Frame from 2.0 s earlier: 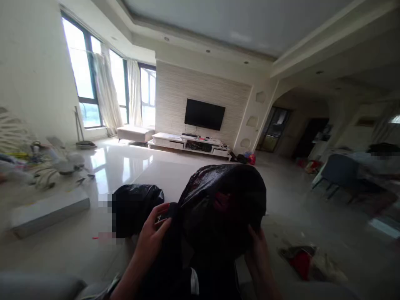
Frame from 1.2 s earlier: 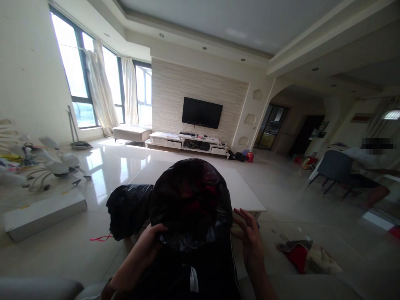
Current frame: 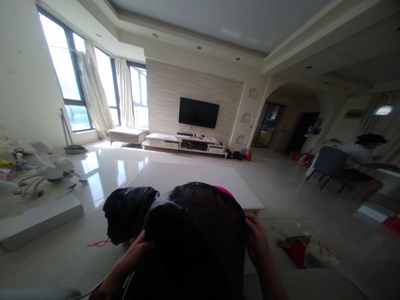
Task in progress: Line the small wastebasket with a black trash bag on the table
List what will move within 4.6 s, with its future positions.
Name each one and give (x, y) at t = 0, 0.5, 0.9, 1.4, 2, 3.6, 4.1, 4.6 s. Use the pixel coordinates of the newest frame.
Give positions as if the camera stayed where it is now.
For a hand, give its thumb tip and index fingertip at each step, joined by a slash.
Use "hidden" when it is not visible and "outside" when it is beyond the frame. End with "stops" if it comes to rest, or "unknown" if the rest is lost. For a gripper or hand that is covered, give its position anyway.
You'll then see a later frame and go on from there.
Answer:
small pink wastebasket: (203, 218) (207, 215) (206, 216) (195, 219) (198, 216) (204, 218) (207, 219) (210, 220)
plain black trash bag: (197, 229) (201, 227) (199, 226) (194, 223) (198, 217) (206, 222) (209, 223) (211, 222)
left hand: (156, 243)/(157, 229) (158, 240)/(154, 228) (160, 237)/(157, 226) (161, 235)/(160, 229) (168, 234)/(172, 221) (174, 236)/(177, 212) (176, 238)/(180, 212) (175, 239)/(181, 214)
right hand: (246, 218)/(243, 216) (247, 206)/(249, 208) (245, 201)/(248, 200) (236, 225)/(233, 215) (188, 217)/(183, 208) unknown

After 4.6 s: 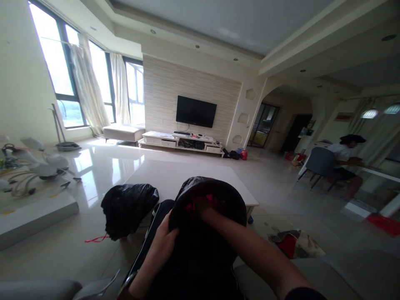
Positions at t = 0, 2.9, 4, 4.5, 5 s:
small pink wastebasket: (208, 212) (207, 213) (215, 209) (208, 218) (208, 224)
plain black trash bag: (208, 215) (208, 216) (216, 210) (214, 220) (210, 230)
left hand: (176, 229)/(180, 206) (175, 230)/(180, 208) (164, 216)/(163, 207) (174, 223)/(173, 221) (163, 216)/(165, 211)
right hand: (189, 206)/(190, 201) (191, 219)/(185, 211) (246, 221)/(247, 214) (246, 222)/(245, 222) (245, 223)/(244, 217)

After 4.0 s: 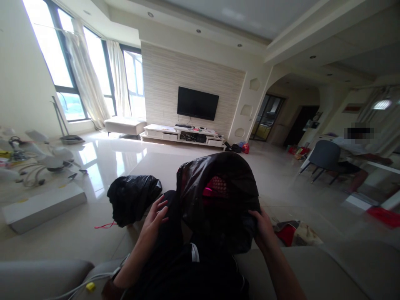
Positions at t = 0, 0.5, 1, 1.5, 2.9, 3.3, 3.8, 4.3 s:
small pink wastebasket: (216, 198) (210, 207) (210, 213) (209, 217) (213, 221) (214, 220) (213, 214) (212, 213)
plain black trash bag: (217, 200) (216, 209) (211, 218) (209, 222) (214, 228) (214, 229) (214, 218) (212, 217)
left hand: (166, 204)/(165, 197) (176, 210)/(176, 209) (166, 204)/(168, 200) (160, 203)/(161, 205) (173, 231)/(175, 219) (175, 230)/(178, 223) (183, 228)/(188, 212) (183, 227)/(187, 216)
right hand: (247, 210)/(248, 204) (247, 211)/(246, 212) (246, 212)/(246, 206) (245, 212)/(246, 205) (244, 187)/(229, 185) (248, 179)/(240, 183) unknown

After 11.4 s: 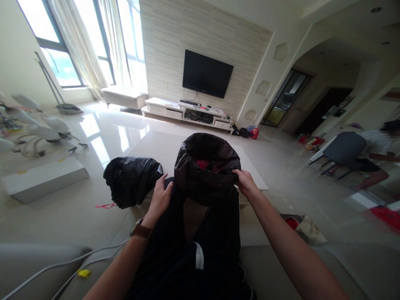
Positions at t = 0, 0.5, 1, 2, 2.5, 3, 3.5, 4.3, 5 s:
small pink wastebasket: (207, 169) (207, 160) stops
plain black trash bag: (207, 168) (207, 159) stops
black bag with red drawstring: (131, 181) (131, 181) (131, 181) (131, 181) (131, 181) (131, 181) (131, 178) (142, 165) (138, 168)
left hand: (172, 181)/(169, 173) (172, 199)/(170, 186) (169, 196)/(165, 186) (193, 222)/(200, 218) (194, 228)/(201, 220) (143, 178)/(141, 177) (142, 190)/(143, 191) (142, 163)/(137, 160) (125, 174)/(124, 173)
right hand: (232, 171)/(232, 171) (220, 158)/(221, 159) (226, 164)/(221, 168) (191, 225)/(189, 218) (194, 230)/(190, 221) (194, 228)/(191, 227) (191, 232)/(190, 232) stops

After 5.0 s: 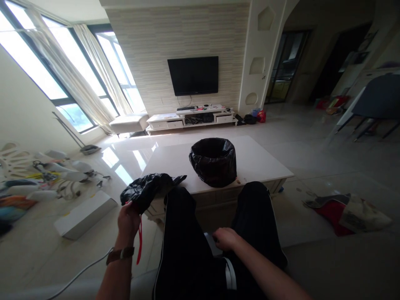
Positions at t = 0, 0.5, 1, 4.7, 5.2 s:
black bag with red drawstring: (149, 190) (156, 193) (158, 192) (151, 215) (145, 195)
left hand: (134, 203)/(134, 201) (158, 209)/(153, 196) (109, 217)/(99, 213) unknown
right hand: (218, 245)/(215, 244) (186, 219)/(187, 215) (173, 202)/(172, 200) (148, 261)/(140, 247) (164, 228)/(157, 220)

